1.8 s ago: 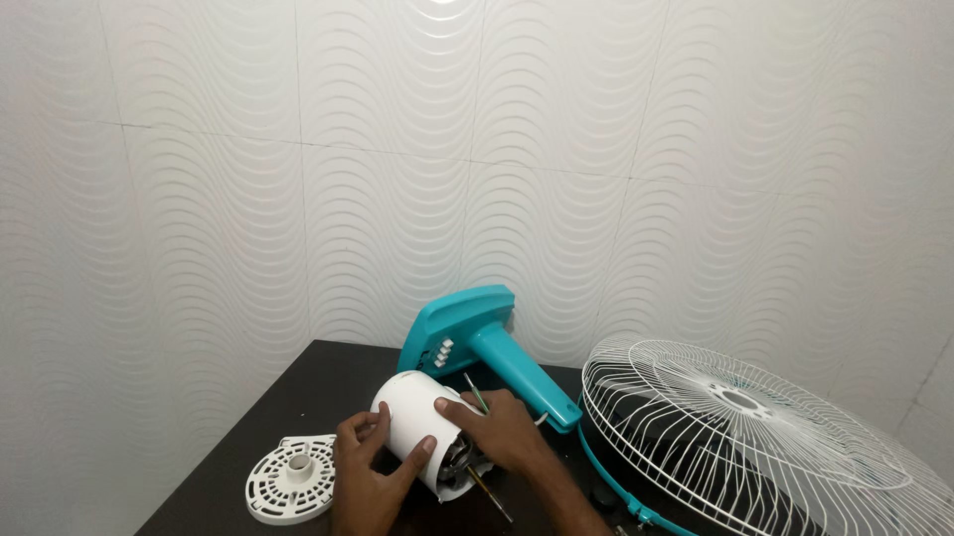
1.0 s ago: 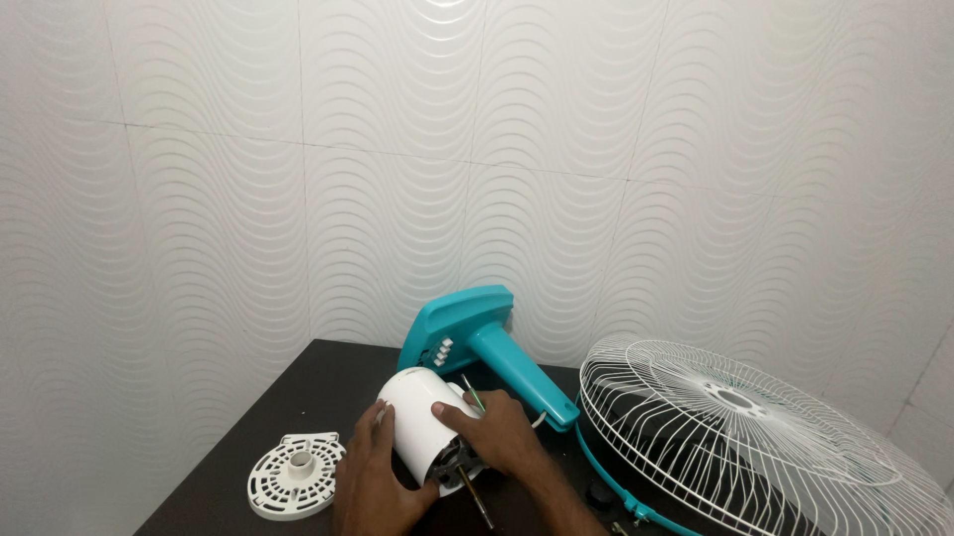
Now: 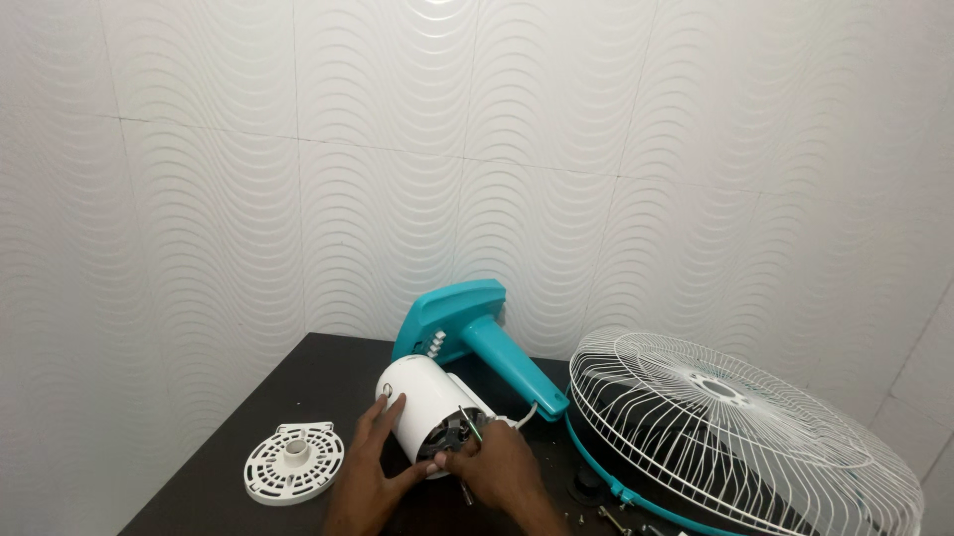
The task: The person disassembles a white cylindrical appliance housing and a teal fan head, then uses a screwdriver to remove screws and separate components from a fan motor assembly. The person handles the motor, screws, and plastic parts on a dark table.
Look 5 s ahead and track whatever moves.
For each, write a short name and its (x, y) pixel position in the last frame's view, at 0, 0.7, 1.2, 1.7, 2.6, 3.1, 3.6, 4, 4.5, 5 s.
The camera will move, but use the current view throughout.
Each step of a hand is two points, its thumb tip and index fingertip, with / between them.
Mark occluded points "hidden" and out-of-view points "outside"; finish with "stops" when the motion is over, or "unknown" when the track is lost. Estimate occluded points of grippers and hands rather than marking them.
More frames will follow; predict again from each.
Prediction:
white cylindrical motor housing: (422, 400) (422, 393) (415, 390) (411, 390) (401, 386) (382, 375) (357, 377) (359, 382) (362, 375) (334, 360)
gray metal fan motor: (450, 438) (455, 434) (446, 438) (450, 440) (448, 459) (453, 465) (462, 461) (459, 454) stops
green screwdriver: (474, 427) (459, 446) (465, 452) (481, 449) (499, 473) (512, 473) (515, 470) (510, 464) (509, 414) (417, 370)
left hand: (435, 466)/(400, 396) (439, 406)/(405, 411) (433, 403)/(415, 415) (426, 404)/(408, 421) (403, 387)/(388, 421) (405, 376)/(379, 405) (380, 377)/(362, 397) (386, 384)/(357, 404) (393, 379)/(350, 386) (358, 368)/(284, 397)
right hand: (438, 461)/(469, 477) (443, 451)/(447, 479) (449, 461)/(454, 489) (460, 460)/(476, 491) (472, 485)/(492, 509) (482, 490)/(511, 512) (484, 486)/(510, 507) (485, 487)/(520, 501) (471, 454)/(511, 458) (374, 375)/(389, 414)

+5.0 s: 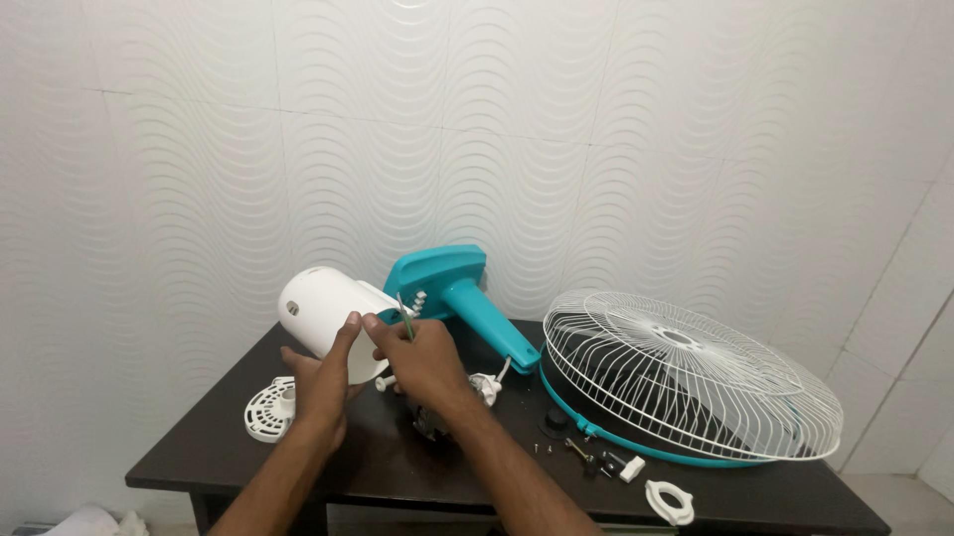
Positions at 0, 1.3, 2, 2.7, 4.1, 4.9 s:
white cylindrical motor housing: (331, 314) (337, 299) (331, 300) (314, 282) (323, 304) (323, 307)
green screwdriver: (407, 322) (328, 260) (328, 264) (381, 263) (366, 258) (341, 368)
round white slotted cover plate: (274, 409) (274, 409) (274, 409) (274, 409) (312, 395) (292, 391)
left hand: (353, 321)/(285, 353) (353, 321)/(295, 264) (328, 332)/(275, 290) (311, 294)/(258, 292) (332, 391)/(290, 358) (302, 397)/(277, 382)
right hand: (368, 324)/(382, 362) (330, 289)/(335, 278) (332, 295)/(330, 265) (355, 274)/(358, 281) (350, 279)/(365, 283) (325, 379)/(334, 368)

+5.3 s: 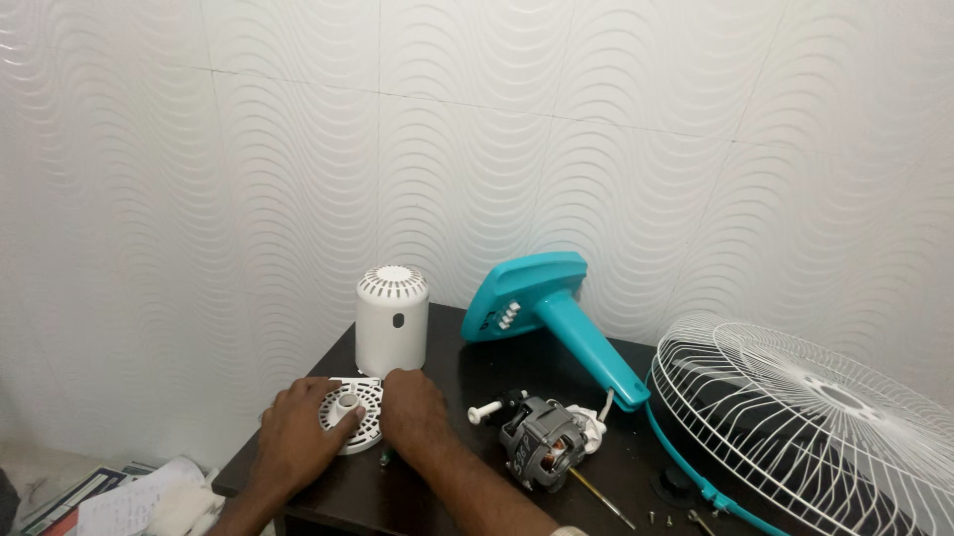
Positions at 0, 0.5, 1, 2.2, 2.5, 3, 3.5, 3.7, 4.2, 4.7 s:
gray metal fan motor: (541, 441) (541, 441) (531, 440) (530, 434) stops
left hand: (361, 413)/(333, 386) (348, 401)/(330, 368) (478, 413)/(467, 381) (486, 451)/(460, 401) (469, 441)/(465, 404) (465, 443)/(461, 404) (463, 446)/(457, 404) (463, 449)/(455, 408) (464, 446)/(458, 405) (468, 440)/(467, 395)
right hand: (392, 415)/(396, 406) (400, 399)/(415, 385) (537, 446)/(566, 406) (560, 431)/(551, 405) (558, 429)/(549, 405) (561, 424)/(548, 400) (563, 422)/(549, 398) (562, 421)/(547, 399) (563, 422)/(549, 400) (523, 450)/(542, 396)

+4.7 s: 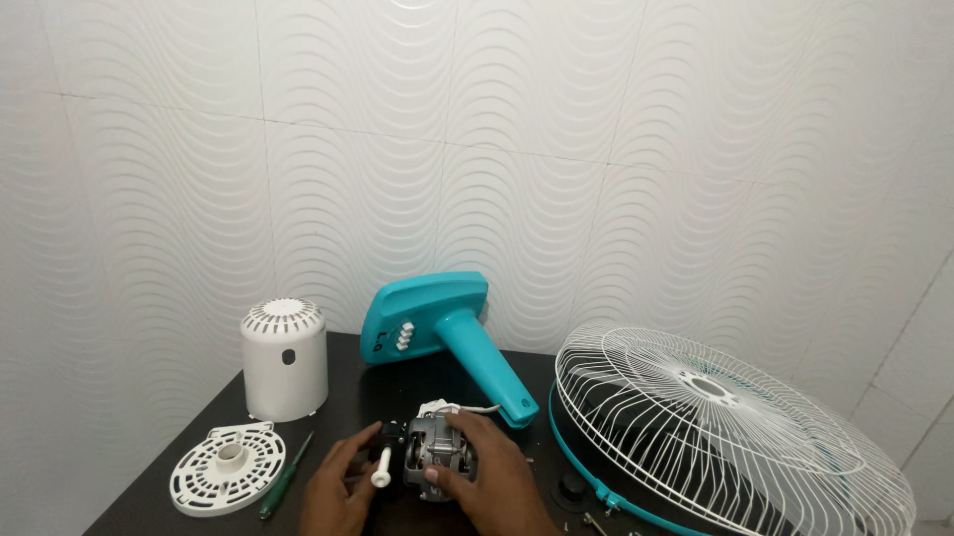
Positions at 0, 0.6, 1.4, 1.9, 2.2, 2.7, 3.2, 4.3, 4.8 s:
gray metal fan motor: (437, 454) (433, 453) (417, 455) (417, 456) (411, 471) (411, 458) (402, 450) (424, 461) (424, 450)
teal fan base with neck: (447, 325) (441, 319) (444, 323) (440, 323) (423, 327) (432, 325) (438, 330) (419, 336) (430, 338)
left hand: (380, 468)/(378, 422) (374, 462)/(374, 427) (354, 456)/(360, 425) (385, 478)/(365, 410) (377, 462)/(363, 430) (377, 451)/(371, 413) (361, 421)/(369, 408) (480, 352)/(485, 341) (456, 373)/(454, 356)
right hand: (426, 473)/(448, 414) (508, 428)/(505, 389) (503, 418)/(515, 378) (501, 406)/(512, 373) (482, 354)/(495, 333) (486, 362)/(498, 346) (491, 363)/(505, 338) (491, 304)/(500, 296) (495, 296)/(512, 286)

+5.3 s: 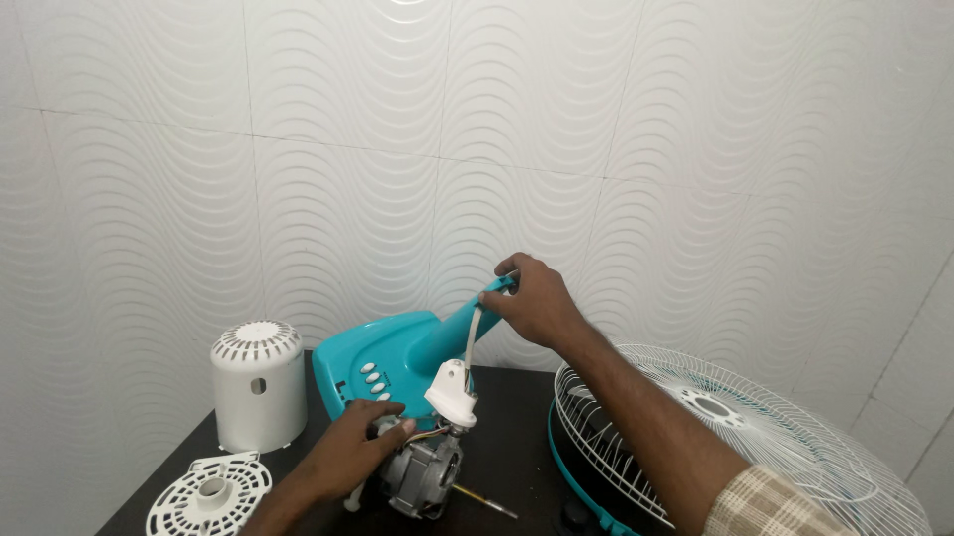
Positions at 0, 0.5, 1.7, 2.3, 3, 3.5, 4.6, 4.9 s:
gray metal fan motor: (420, 472) (412, 478) (414, 451) (427, 454) (460, 478) (447, 487) (422, 507) (422, 507)
teal fan base with neck: (408, 359) (399, 363) (415, 359) (413, 363) (417, 364) (427, 346) (441, 347) (444, 345)
left hand: (407, 426)/(399, 410) (420, 464)/(395, 444) (435, 499)/(408, 440) (426, 493)/(413, 440) (424, 492)/(428, 482) (407, 468)/(414, 493) (322, 510)/(326, 482) (299, 528)/(293, 483)
right hand: (484, 299)/(504, 275) (482, 293)/(500, 269) (459, 289)/(481, 260) (460, 313)/(492, 255) (492, 333)/(534, 282) (470, 400)/(524, 374) (495, 444)/(528, 409) (497, 442)/(529, 406)

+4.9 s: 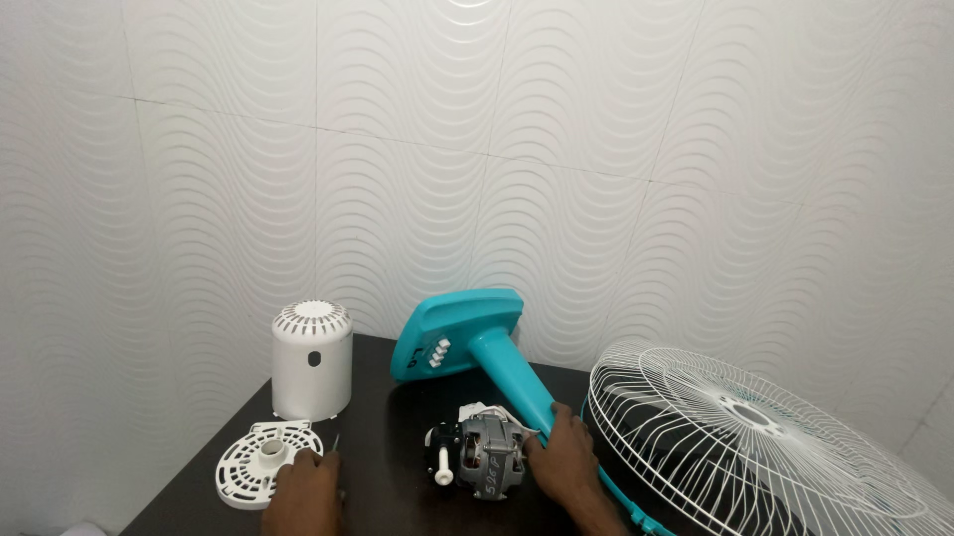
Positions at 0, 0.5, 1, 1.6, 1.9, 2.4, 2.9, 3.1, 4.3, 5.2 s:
gray metal fan motor: (487, 456) (487, 456) (487, 456) (487, 456) (487, 456) (498, 447) (487, 474) (482, 490) (490, 479) (479, 477)
green screwdriver: (334, 450) (343, 475) (345, 466) (439, 482) (496, 466) (510, 502) outside outside outside outside
left hand: (339, 501)/(335, 459) (356, 485)/(344, 461) (345, 462)/(347, 440) (411, 445)/(416, 428) (444, 428)/(440, 393) (439, 433)/(445, 411) (437, 437)/(443, 415) (437, 440)/(443, 416) (437, 430)/(442, 413) (438, 430)/(443, 411)
right hand: (527, 437)/(559, 406) (485, 399)/(506, 363) (341, 491)/(348, 454) (442, 460)/(452, 442) (515, 451)/(521, 448) (482, 468)/(493, 473) (475, 468)/(480, 457) (471, 468)/(476, 455) (463, 456)/(464, 448) (465, 455)/(467, 454)

